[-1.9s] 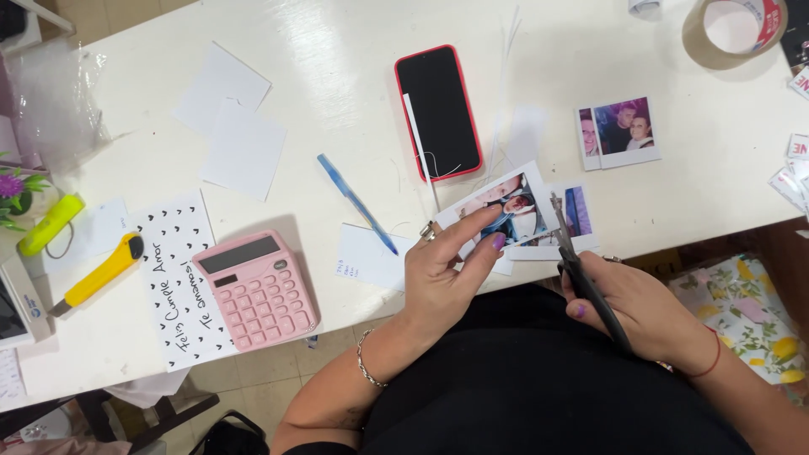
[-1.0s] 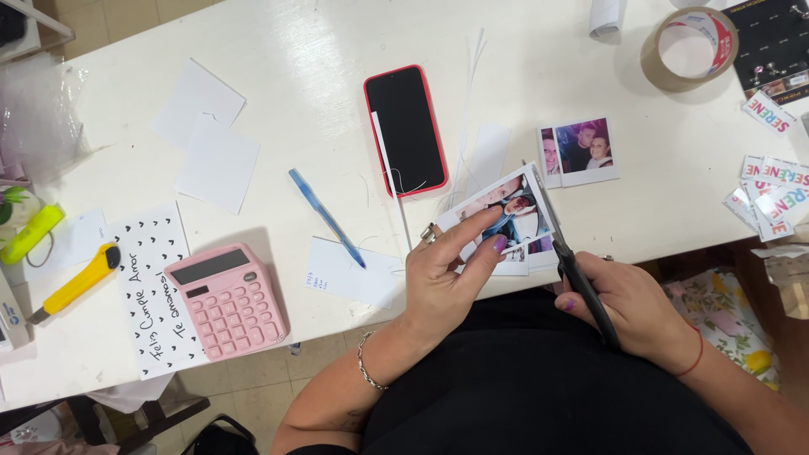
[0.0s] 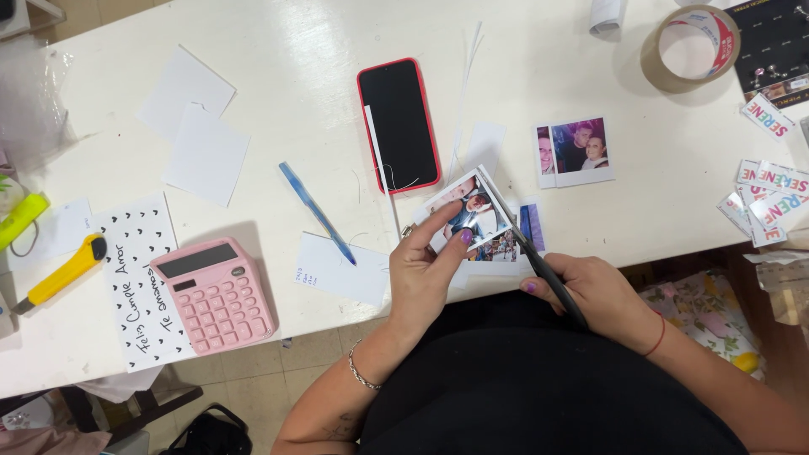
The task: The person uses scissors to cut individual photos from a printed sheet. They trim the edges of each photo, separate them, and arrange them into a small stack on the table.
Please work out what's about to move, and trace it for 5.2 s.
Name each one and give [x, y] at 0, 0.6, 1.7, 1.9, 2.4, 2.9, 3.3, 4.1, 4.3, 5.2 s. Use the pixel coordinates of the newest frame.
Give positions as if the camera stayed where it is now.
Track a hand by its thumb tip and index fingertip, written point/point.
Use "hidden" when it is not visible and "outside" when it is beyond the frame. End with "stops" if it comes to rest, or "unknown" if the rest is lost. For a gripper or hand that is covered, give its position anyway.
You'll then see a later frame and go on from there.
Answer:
black-handled scissors: [533, 257] [525, 255] [666, 110] [554, 176] [505, 191] [624, 153] [641, 177] [560, 221] [553, 242] [545, 246]
photo of couple in a car: [468, 212] [462, 216] [583, 146] stops
photo of busy indoor scene: [497, 249] [497, 249] [497, 249] [497, 249] [492, 249] [502, 245] [496, 255] [468, 247] [450, 235] [460, 221]
left hand: [465, 234]/[454, 204] [460, 239]/[448, 206] [482, 271]/[480, 204] [481, 271]/[477, 199] [484, 269]/[472, 203] [475, 244]/[455, 206] [467, 233]/[465, 205] [454, 242]/[432, 204] [437, 232]/[423, 200] [449, 228]/[434, 195]
right hand: [518, 281]/[550, 302] [512, 279]/[543, 301] [616, 164]/[638, 165] [534, 225]/[546, 204] [525, 219]/[529, 198] [538, 206]/[561, 193] [532, 228]/[557, 217] [541, 260]/[554, 266] [554, 279]/[562, 274] [546, 281]/[569, 270]

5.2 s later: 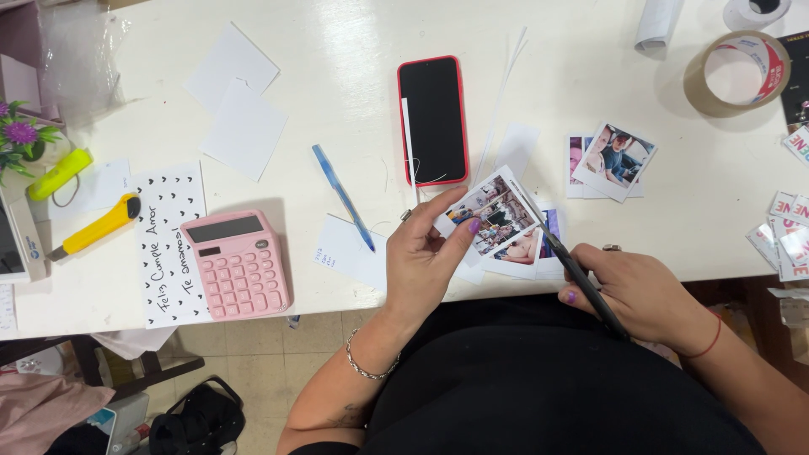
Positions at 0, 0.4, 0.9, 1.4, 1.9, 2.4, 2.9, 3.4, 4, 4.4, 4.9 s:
black-handled scissors: [564, 257] [567, 257] [565, 260] [560, 261] [561, 263] [550, 267] [652, 181] [757, 125] [551, 172] [609, 153] [649, 195]
photo of busy indoor scene: [489, 216] [492, 219] [499, 225] [497, 235] [511, 242] [500, 254] [545, 243] [622, 172] stops
photo of shirtless man with dog: [518, 249] [518, 249] [518, 249] [518, 249] [518, 249] [518, 249] [518, 249] [518, 249] [518, 242] [531, 243] [517, 227]
left hand: [473, 225]/[462, 191] [474, 227]/[463, 192] [478, 232]/[468, 196] [475, 240]/[466, 201] [485, 245]/[480, 207] [483, 256]/[476, 223] [522, 258]/[495, 230] [503, 273]/[503, 204] [502, 272]/[502, 216] [501, 274]/[478, 204] [482, 221]/[486, 207]
right hand: [561, 291]/[586, 284] [564, 293]/[597, 289] [564, 297]/[599, 296] [564, 299]/[592, 304] [557, 293]/[586, 295] [551, 300]/[589, 306] [561, 234]/[580, 219] [667, 163]/[692, 172] [542, 213]/[559, 207] [558, 223]/[571, 204] [590, 245]/[595, 248]

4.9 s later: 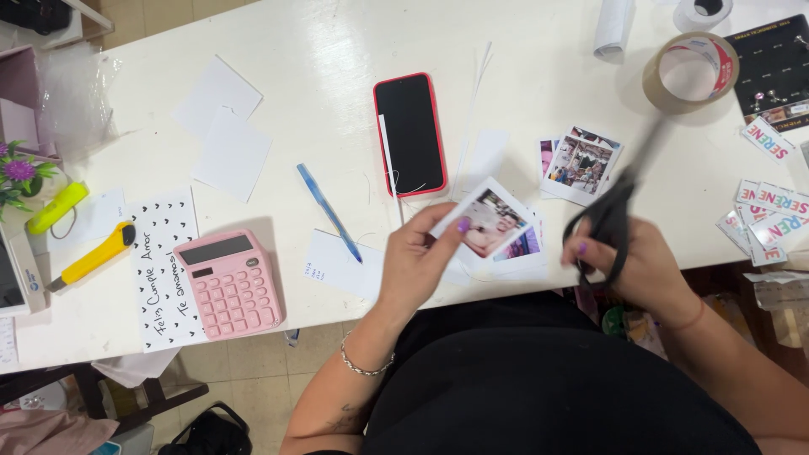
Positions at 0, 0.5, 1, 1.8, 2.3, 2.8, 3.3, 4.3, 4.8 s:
black-handled scissors: [623, 190] [552, 257] [551, 256] [549, 257] [553, 260] [553, 259] [554, 257] [548, 260] [595, 207]
photo of shirtless man with dog: [484, 224] [473, 220] [476, 225] [482, 232] [484, 234] [483, 234] [482, 231] [478, 240] [491, 235]
right hand: [572, 242]/[577, 244] [554, 296]/[572, 289] [551, 291]/[569, 288] [550, 295]/[569, 290] [554, 298]/[570, 294] [554, 297]/[573, 293] [556, 296]/[585, 294] [549, 294]/[584, 294] [540, 256]/[556, 248]

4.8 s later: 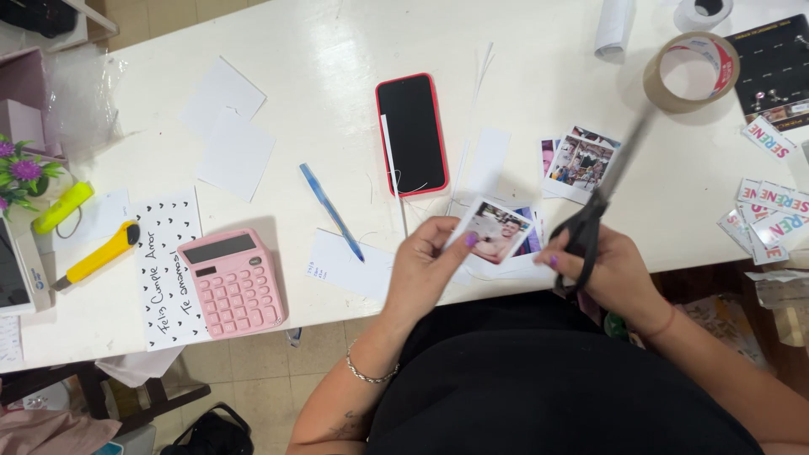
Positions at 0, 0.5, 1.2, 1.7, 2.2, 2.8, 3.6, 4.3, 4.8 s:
black-handled scissors: [595, 206] [705, 108] [550, 202] [541, 215] [546, 223] [539, 208] [622, 188] [581, 216] [593, 221]
photo of shirtless man with dog: [492, 234] [586, 167] stops
purple photo of couple: [528, 235] [518, 234] [525, 259] [516, 252] [509, 249] [515, 265] [514, 234] [514, 241] [518, 240]
left hand: [471, 237]/[470, 224] [506, 259]/[496, 221] [508, 294]/[513, 245] [511, 250]/[495, 197] [520, 258]/[507, 198] [516, 293]/[502, 219] [500, 235]/[503, 225] [495, 237]/[501, 215] [493, 236]/[502, 217]
right hand: [541, 255]/[557, 248] [627, 155]/[645, 156] [548, 238]/[563, 225] [555, 243]/[562, 227] [555, 251]/[562, 233] [548, 248]/[556, 228] [556, 232]/[570, 230] [538, 234]/[554, 232] [543, 232]/[564, 226]

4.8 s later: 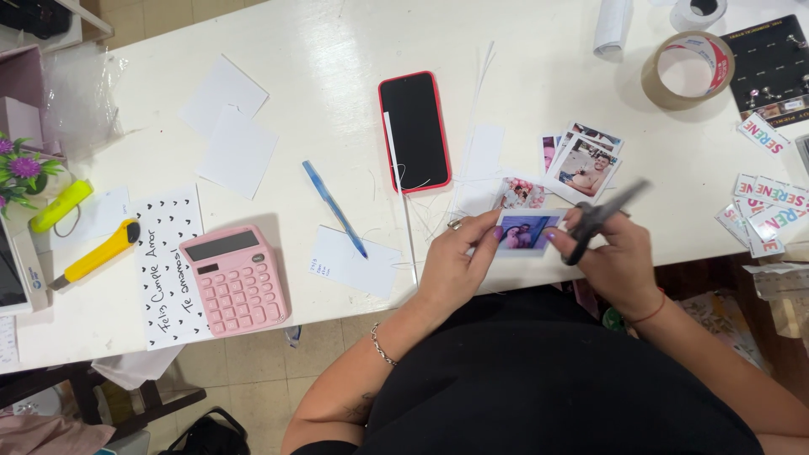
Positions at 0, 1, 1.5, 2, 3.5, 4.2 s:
black-handled scissors: [594, 217] [668, 184] [697, 172] [601, 197] [555, 249] [547, 249]
purple photo of couple: [526, 233] [535, 220] [549, 211] [484, 214] [485, 214] [488, 222]
dark blue photo of couple: hidden [497, 229] [491, 242] [503, 252] stops
left hand: [496, 232]/[505, 214] [492, 230]/[534, 230] [475, 243]/[467, 200] [489, 230]/[489, 228] [486, 226]/[493, 243] [490, 235]/[496, 238]
right hand: [545, 229]/[566, 223] [576, 213]/[590, 209] [597, 209]/[616, 201] [545, 244]/[558, 242] [556, 288]/[584, 293] [547, 284]/[570, 296]

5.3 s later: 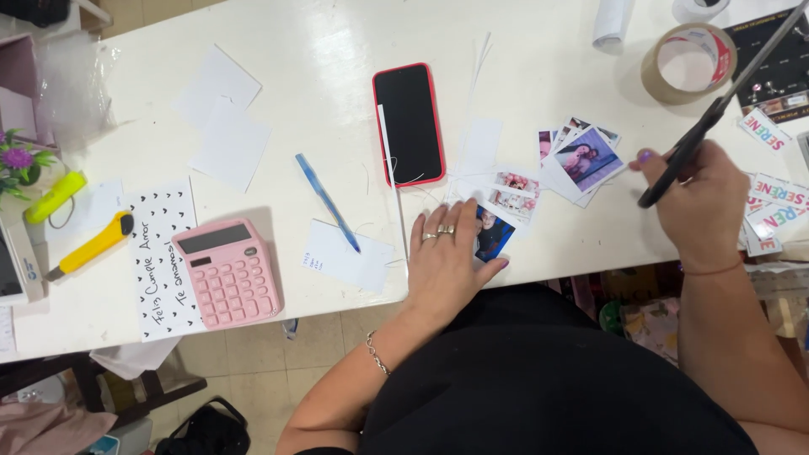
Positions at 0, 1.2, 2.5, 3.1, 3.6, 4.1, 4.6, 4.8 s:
black-handled scissors: [710, 116] [540, 248] [542, 249] [534, 256] [531, 251] [600, 199] [731, 131] [664, 168]
dark blue photo of couple: [488, 234] [469, 213] [472, 218] [477, 240] [476, 240] [519, 245] [589, 163] [589, 163]
pink floral photo: [514, 197] [514, 197] [514, 197] [514, 197] [514, 197] [514, 197] [526, 200] [529, 230]
left hand: [504, 262]/[471, 199] [453, 196]/[438, 169] [457, 200]/[441, 171] [474, 207]/[476, 199] [473, 207]/[475, 201] [517, 223]/[519, 215] [510, 239]/[504, 224] [507, 260]/[498, 257]
right hand: [647, 151]/[663, 162] [548, 285]/[564, 289] [550, 288]/[581, 289] [540, 284]/[565, 296] [538, 278]/[569, 292] [541, 248]/[558, 235] [655, 155]/[680, 157] [615, 202]/[636, 202]

